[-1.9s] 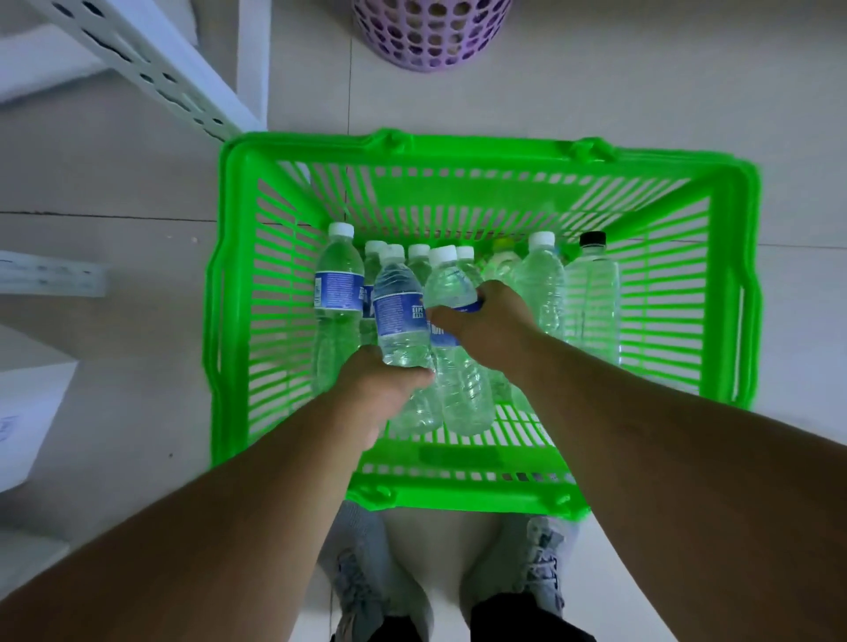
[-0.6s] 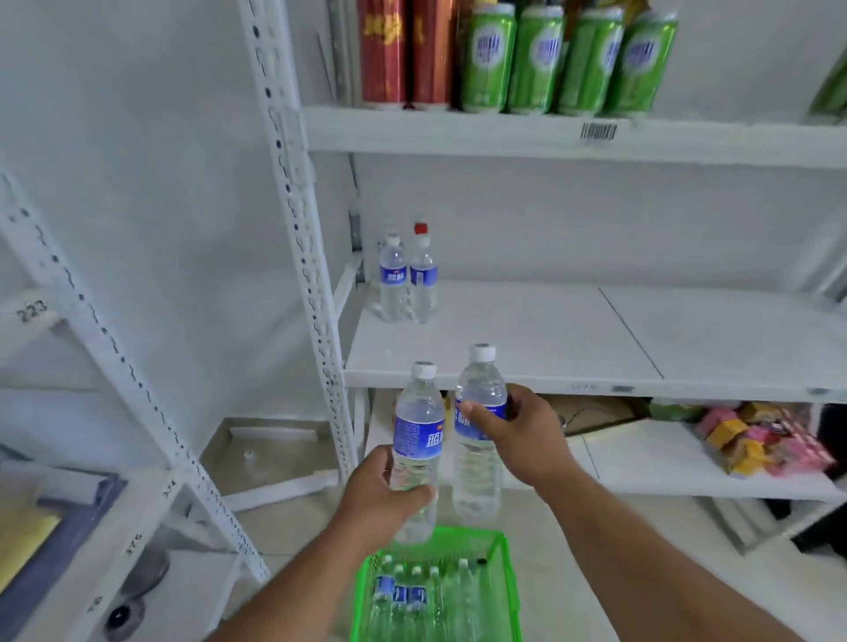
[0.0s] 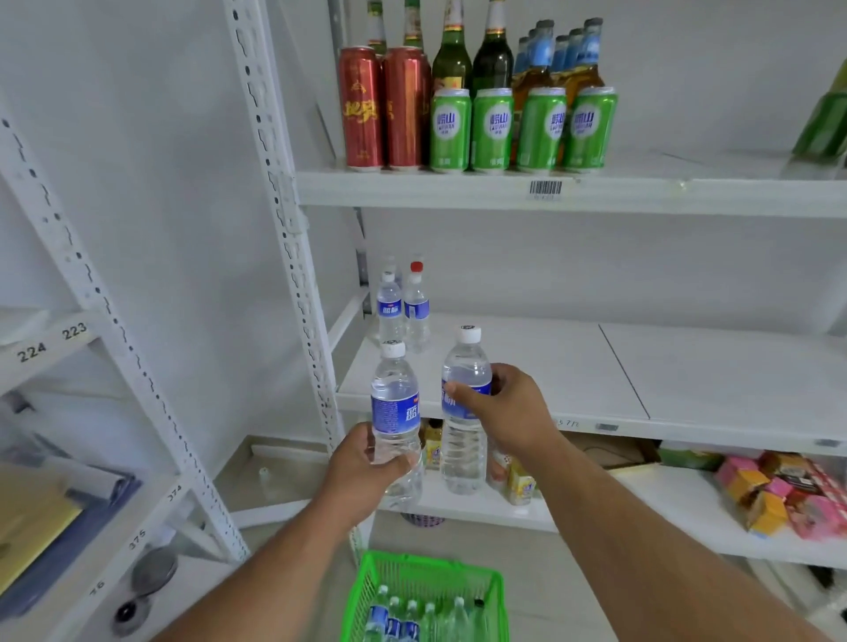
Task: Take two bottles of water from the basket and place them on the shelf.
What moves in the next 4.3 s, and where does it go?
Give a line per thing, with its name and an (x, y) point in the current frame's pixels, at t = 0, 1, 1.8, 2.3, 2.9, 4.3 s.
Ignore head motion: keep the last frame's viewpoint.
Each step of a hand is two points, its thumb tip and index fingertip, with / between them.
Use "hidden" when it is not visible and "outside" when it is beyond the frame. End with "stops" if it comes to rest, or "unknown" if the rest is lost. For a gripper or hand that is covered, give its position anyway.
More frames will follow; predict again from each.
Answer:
blue-label water bottle: (396, 424) (372, 336) (381, 320) (384, 316) stops
blue-label water bottle: (464, 410) (414, 325) (403, 308) (407, 306) (407, 305) (413, 319)
left hand: (415, 459)/(396, 434) (385, 366)/(373, 351) (391, 345)/(380, 331) (393, 341)/(385, 325) (395, 346)/(384, 328) (395, 450)/(378, 422)
right hand: (450, 386)/(460, 379) (408, 319)/(420, 314) (401, 317)/(407, 311) (404, 315)/(409, 307) (404, 318)/(412, 306) (428, 439)/(450, 416)

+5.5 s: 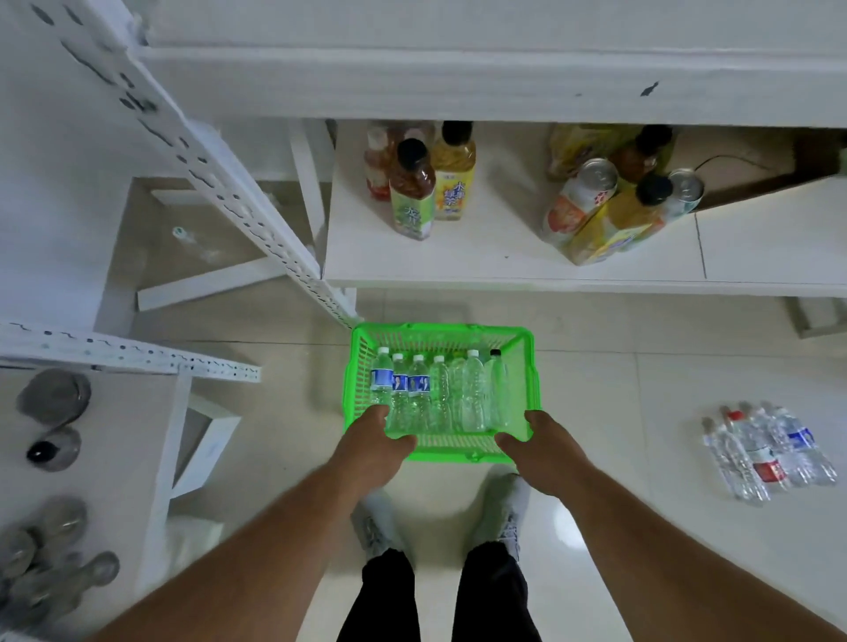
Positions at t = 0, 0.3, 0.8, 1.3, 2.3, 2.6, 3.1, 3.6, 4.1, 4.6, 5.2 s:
unlabeled white-cap bottle: (474, 390) (474, 390) (474, 390) (463, 388) (452, 399) (444, 397) (431, 384) (340, 528) hidden hidden hidden
black-cap clear bottle: (496, 389) (496, 389) (496, 389) (486, 386) (477, 397) (471, 397) (477, 366) (605, 490) hidden hidden hidden
left hand: (415, 438)/(385, 408) (454, 420)/(431, 401) (473, 400)/(455, 388) (472, 396)/(453, 393) (463, 409)/(433, 401) (456, 407)/(427, 401) (445, 408)/(437, 401) (395, 572)/(380, 509) unknown
right hand: (498, 433)/(529, 411) (507, 392)/(520, 391) (490, 388)/(500, 385) (484, 375)/(494, 376) (463, 377)/(484, 385) (455, 382)/(474, 376) (462, 345)/(476, 345) (546, 409)/(583, 342) unknown

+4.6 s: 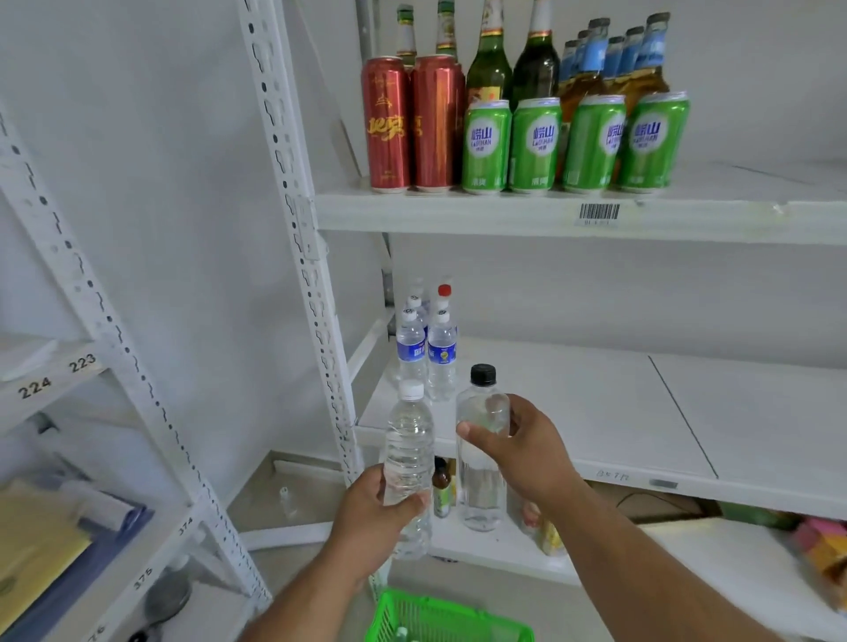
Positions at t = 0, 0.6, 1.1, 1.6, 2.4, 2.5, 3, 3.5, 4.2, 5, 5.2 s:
unlabeled white-cap bottle: (408, 463) (402, 423) (390, 382) (397, 369) (405, 369) stops
black-cap clear bottle: (482, 449) (465, 405) (435, 373) (435, 364) (436, 372) (437, 371) (441, 375) stops
left hand: (426, 498)/(417, 476) (417, 452)/(406, 434) (399, 406)/(389, 392) (405, 390)/(396, 377) (415, 389)/(405, 374) (415, 391)/(405, 373) (413, 392)/(405, 375) (409, 401)/(399, 379) (406, 463)/(399, 441) outside/(388, 604) (383, 641)/(366, 613)
right hand: (463, 425)/(479, 408) (447, 382)/(459, 374) (417, 360)/(429, 350) (418, 353)/(433, 345) (421, 366)/(436, 345) (422, 366)/(435, 345) (427, 369)/(443, 349) (431, 382)/(463, 368) (441, 469)/(462, 437) outside/(499, 638) outside

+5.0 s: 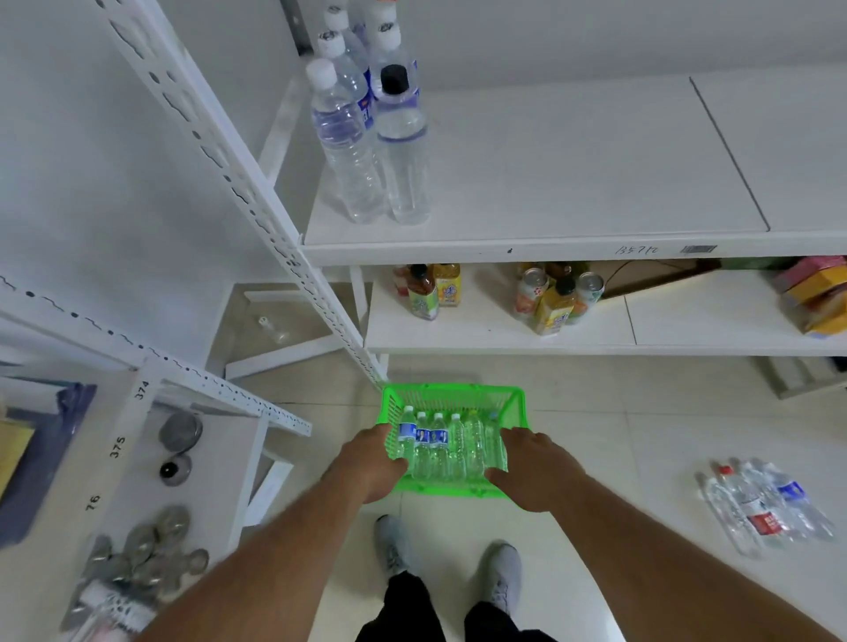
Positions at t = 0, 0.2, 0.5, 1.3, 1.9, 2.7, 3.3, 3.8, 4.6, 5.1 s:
blue-label water bottle: (406, 438) (406, 438) (406, 438) (406, 438) (424, 417) (410, 418) (402, 430) (409, 407) (282, 381) hidden
blue-label water bottle: (422, 443) (422, 443) (422, 443) (422, 443) (422, 443) (422, 443) (414, 442) (436, 428) (449, 385) (492, 349)
left hand: (406, 460)/(386, 420) (388, 450)/(366, 426) (379, 441)/(361, 426) (420, 445)/(402, 439) (415, 453)/(399, 451) (417, 450)/(406, 451) (413, 454)/(407, 452) (421, 434)/(413, 437) (407, 429)/(402, 407) (403, 408)/(392, 372)
right hand: (485, 466)/(505, 430) (462, 466)/(484, 436) (439, 457)/(460, 433) (435, 454)/(447, 445) (442, 449)/(452, 444) (422, 437)/(420, 440) (408, 434)/(409, 438) (430, 414)/(434, 418) (440, 365)/(446, 360) (473, 312)/(494, 306)

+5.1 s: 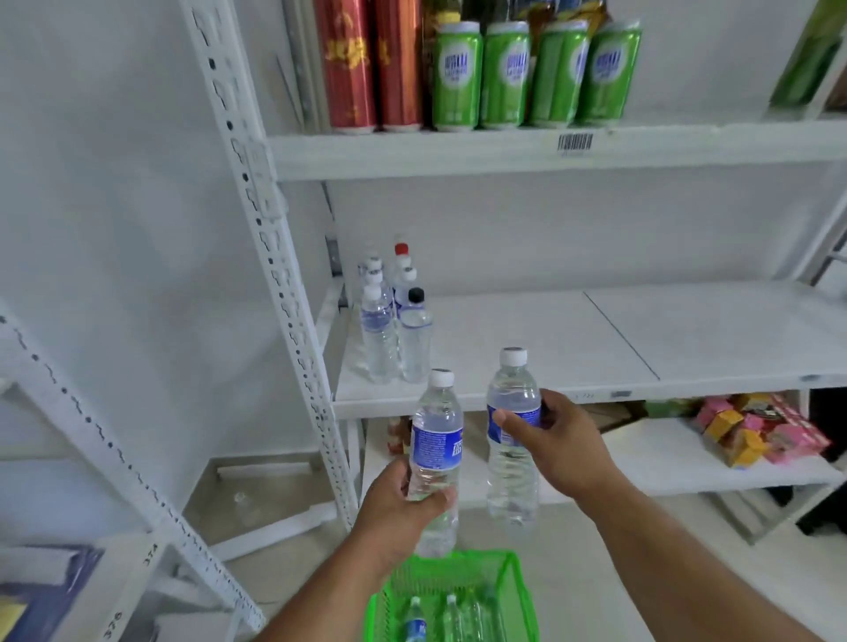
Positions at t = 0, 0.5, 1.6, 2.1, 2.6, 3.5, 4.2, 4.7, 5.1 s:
blue-label water bottle: (435, 461) (501, 420) (486, 338) (478, 311) (452, 286) (440, 274) stops
blue-label water bottle: (513, 438) (583, 385) (535, 313) (520, 287) (486, 275) (468, 271) stops
left hand: (454, 496)/(441, 472) (546, 451)/(513, 424) (509, 350)/(493, 336) (498, 319)/(482, 305) (472, 292)/(454, 284) (456, 288)/(428, 278) (463, 288)/(442, 277) (458, 263)/(441, 259) (457, 268)/(441, 261)
right hand: (499, 415)/(510, 412) (580, 361)/(585, 353) (530, 294)/(534, 286) (518, 272)/(520, 267) (485, 264)/(484, 261) (467, 264)/(474, 262) stops

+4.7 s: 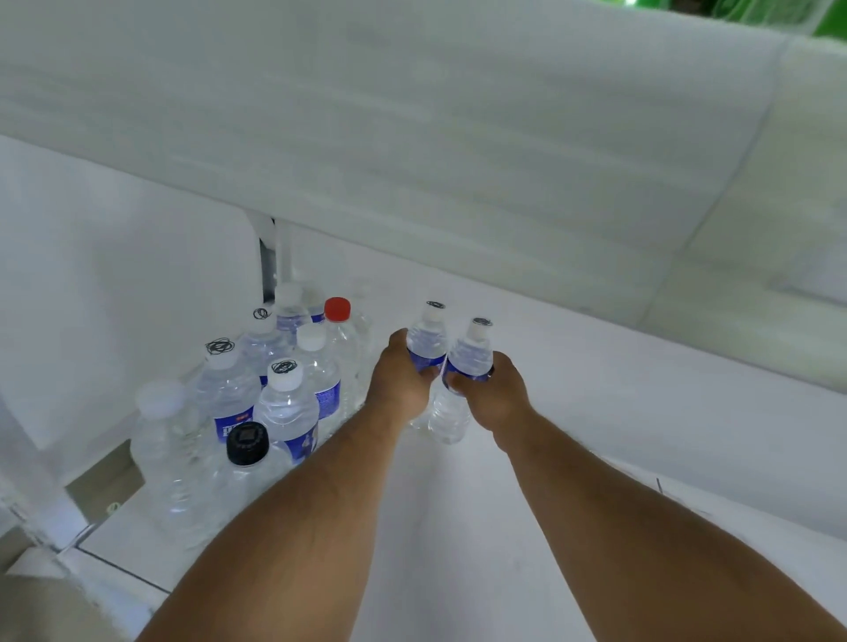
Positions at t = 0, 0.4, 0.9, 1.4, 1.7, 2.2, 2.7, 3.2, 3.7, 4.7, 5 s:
left hand: (440, 366)/(417, 346) (435, 374)/(416, 349) (428, 481)/(418, 428) outside/(330, 630) outside outside outside outside outside outside outside
right hand: (452, 380)/(458, 371) (452, 385)/(462, 379) (440, 471)/(471, 443) outside/(392, 641) outside outside outside outside outside outside unknown

